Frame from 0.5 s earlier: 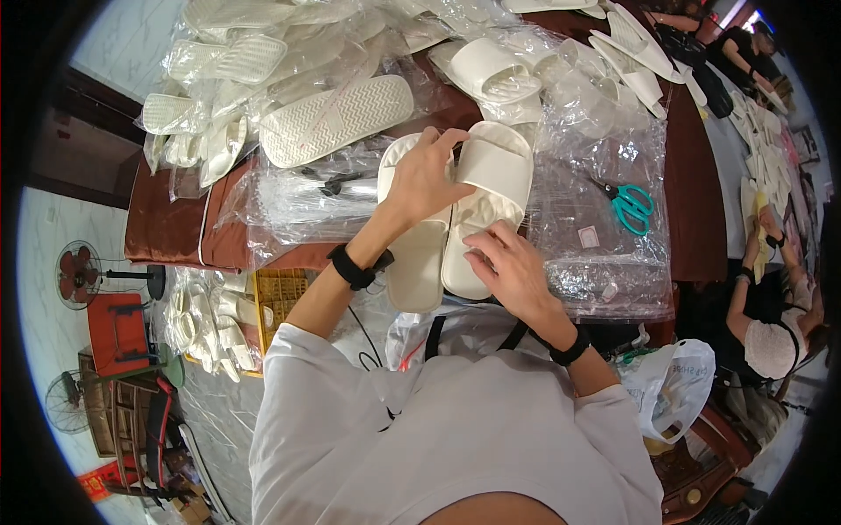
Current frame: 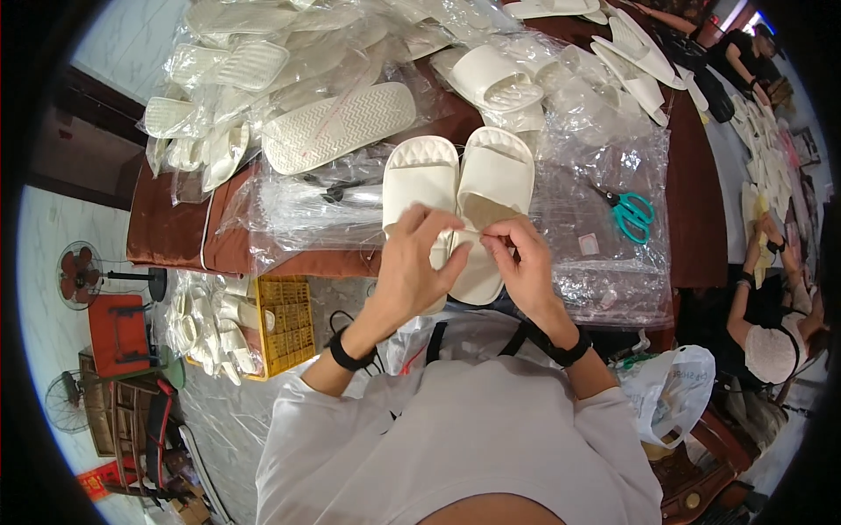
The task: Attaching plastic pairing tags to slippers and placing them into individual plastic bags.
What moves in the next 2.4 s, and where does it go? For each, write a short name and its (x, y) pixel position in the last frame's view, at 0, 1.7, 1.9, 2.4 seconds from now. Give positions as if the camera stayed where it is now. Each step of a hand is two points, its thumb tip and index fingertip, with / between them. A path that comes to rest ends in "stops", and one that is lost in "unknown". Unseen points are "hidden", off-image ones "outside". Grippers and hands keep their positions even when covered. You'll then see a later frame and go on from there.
thin clear plastic pairing tag: (473, 232) (476, 239) (485, 239) (504, 257)
left hand: (466, 250)/(461, 214) (444, 251)/(435, 244) (462, 257)/(455, 236) (492, 262)/(496, 250)
right hand: (485, 241)/(489, 234) (517, 246)/(518, 240) (518, 251)/(514, 240) (514, 259)/(520, 248)

